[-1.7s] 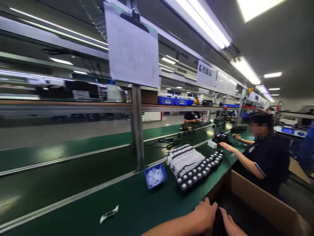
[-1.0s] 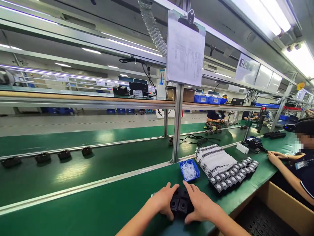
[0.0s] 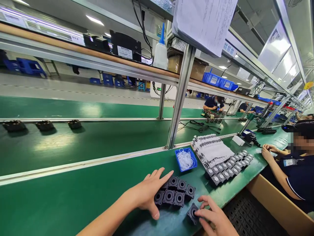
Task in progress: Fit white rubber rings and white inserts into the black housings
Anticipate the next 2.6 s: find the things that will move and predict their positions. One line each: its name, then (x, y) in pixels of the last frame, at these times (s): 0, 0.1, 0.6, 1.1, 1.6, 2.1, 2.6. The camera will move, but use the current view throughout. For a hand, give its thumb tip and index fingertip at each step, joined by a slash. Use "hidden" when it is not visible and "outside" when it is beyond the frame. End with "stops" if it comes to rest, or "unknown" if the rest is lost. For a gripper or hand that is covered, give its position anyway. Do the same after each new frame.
single black housing: (194, 214) (192, 213) (191, 204) (189, 204) (189, 205) hidden hidden
left hand: (152, 227)/(171, 172) (145, 223)/(167, 171) (147, 225)/(169, 170) (149, 226)/(171, 177) (156, 201)/(159, 179) (147, 196)/(145, 200) (148, 225)/(160, 174)
right hand: (203, 220)/(194, 218) (202, 217)/(193, 217) (193, 218)/(194, 188) (183, 217)/(185, 181) (181, 218)/(186, 183) (171, 207)/(165, 205) (173, 223)/(183, 178)

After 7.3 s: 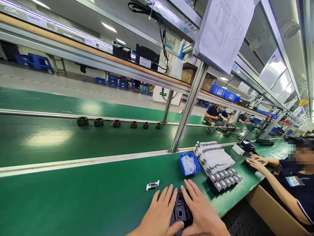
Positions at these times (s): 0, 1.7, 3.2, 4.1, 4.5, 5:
batch of black housings: (180, 212) outside stops
bunch of white rubber rings: hidden hidden (173, 203) (173, 204) (175, 203) (174, 195)
left hand: (181, 226)/(178, 191) (183, 210)/(178, 183) (175, 201)/(176, 198) (175, 200)/(175, 198) (179, 200)/(177, 197) (177, 195)/(176, 193)

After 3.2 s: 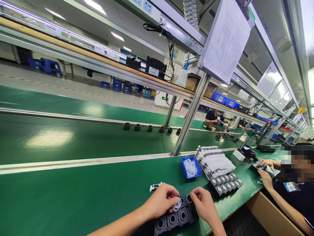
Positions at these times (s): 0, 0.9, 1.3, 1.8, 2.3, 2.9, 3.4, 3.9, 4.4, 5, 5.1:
bunch of white rubber rings: (177, 203) (176, 204) (179, 202) (178, 194) (175, 196) (174, 198) (164, 200) (156, 207) (154, 207) (152, 205) (152, 205)
white rubber ring: hidden hidden hidden (181, 205) (182, 203) (177, 203) (173, 203) (173, 202) hidden hidden hidden
left hand: (179, 200)/(179, 199) (179, 200)/(178, 199) (183, 199)/(180, 198) (181, 194)/(180, 193) (179, 192)/(176, 191) (176, 196)/(174, 193) (164, 197)/(166, 196) (154, 209)/(164, 198) (153, 208)/(161, 200) stops
right hand: (191, 192)/(192, 198) (194, 199)/(190, 196) (191, 202)/(188, 198) (186, 206)/(184, 207) (186, 205)/(184, 197) (183, 200)/(180, 197) (180, 201)/(177, 202) (177, 206)/(173, 200) (169, 206)/(166, 200) (164, 212)/(158, 205) (164, 212)/(160, 204)

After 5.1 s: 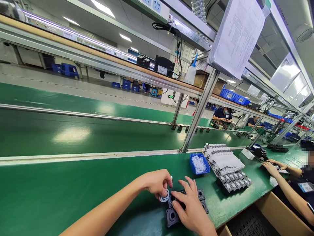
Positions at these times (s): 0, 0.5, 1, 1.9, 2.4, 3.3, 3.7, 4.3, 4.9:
bunch of white rubber rings: (164, 196) (178, 201) (173, 216) hidden hidden hidden hidden hidden hidden
white rubber ring: hidden hidden (185, 209) (186, 209) (196, 207) (194, 208) (194, 208) (194, 208) hidden
left hand: (165, 198)/(172, 191) (175, 207)/(186, 193) (172, 219)/(182, 205) (175, 216)/(181, 207) (178, 217)/(180, 209) (178, 216)/(179, 208) (178, 215)/(179, 208) (177, 211)/(178, 206) (175, 209)/(177, 205)
right hand: (176, 203)/(172, 196) (182, 202)/(180, 202) (187, 216)/(186, 215) (191, 210)/(189, 213) (203, 208)/(200, 209) (202, 215)/(201, 200) (197, 217)/(195, 202) (200, 189)/(198, 188) (187, 222)/(186, 207)

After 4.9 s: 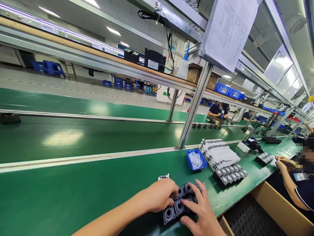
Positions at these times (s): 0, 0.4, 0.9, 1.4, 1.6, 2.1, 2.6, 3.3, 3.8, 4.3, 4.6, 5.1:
pair of white inserts with dark shafts: (163, 178) (163, 178) (163, 178) (163, 178) (163, 178) (163, 178) (163, 178) (165, 178) (165, 179) (170, 174) (181, 181) (175, 187)
left hand: (171, 205)/(174, 201) (175, 206)/(173, 202) (161, 214)/(163, 205) (161, 212)/(162, 205) (162, 213)/(162, 205) outside/(175, 183) (161, 230)/(174, 185) (159, 182)/(163, 180) (160, 181)/(163, 179) (169, 175)/(170, 175) (178, 184)/(181, 179) (169, 197)/(170, 187)
right hand: (184, 217)/(183, 202) (185, 214)/(181, 202) (179, 224)/(174, 219) (177, 220)/(173, 216) (173, 223)/(171, 218) (190, 227)/(196, 179) (190, 222)/(190, 180) (197, 187)/(192, 185) (191, 187)/(188, 185) (203, 166)/(198, 156) (184, 188)/(183, 177) (179, 194)/(179, 187)

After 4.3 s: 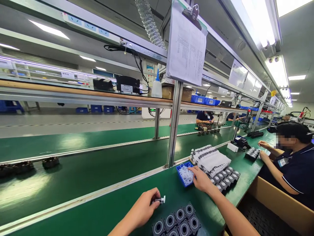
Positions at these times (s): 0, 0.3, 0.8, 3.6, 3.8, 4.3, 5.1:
pair of white inserts with dark shafts: (159, 200) (170, 206) (164, 215) hidden hidden hidden hidden
handful of white inserts with dark shafts: hidden hidden hidden (185, 182) (177, 200) (178, 205) (177, 201)
left hand: (158, 202)/(159, 202) (167, 210)/(170, 203) (157, 230)/(159, 216) (174, 198)/(173, 182) (175, 199)/(176, 188) (180, 206)/(178, 201) (180, 205)/(178, 202)
right hand: (194, 179)/(188, 170) (175, 212)/(173, 200) (170, 223)/(170, 213) (183, 193)/(182, 184) (178, 207)/(172, 189) (186, 208)/(185, 202) (189, 213)/(191, 199)

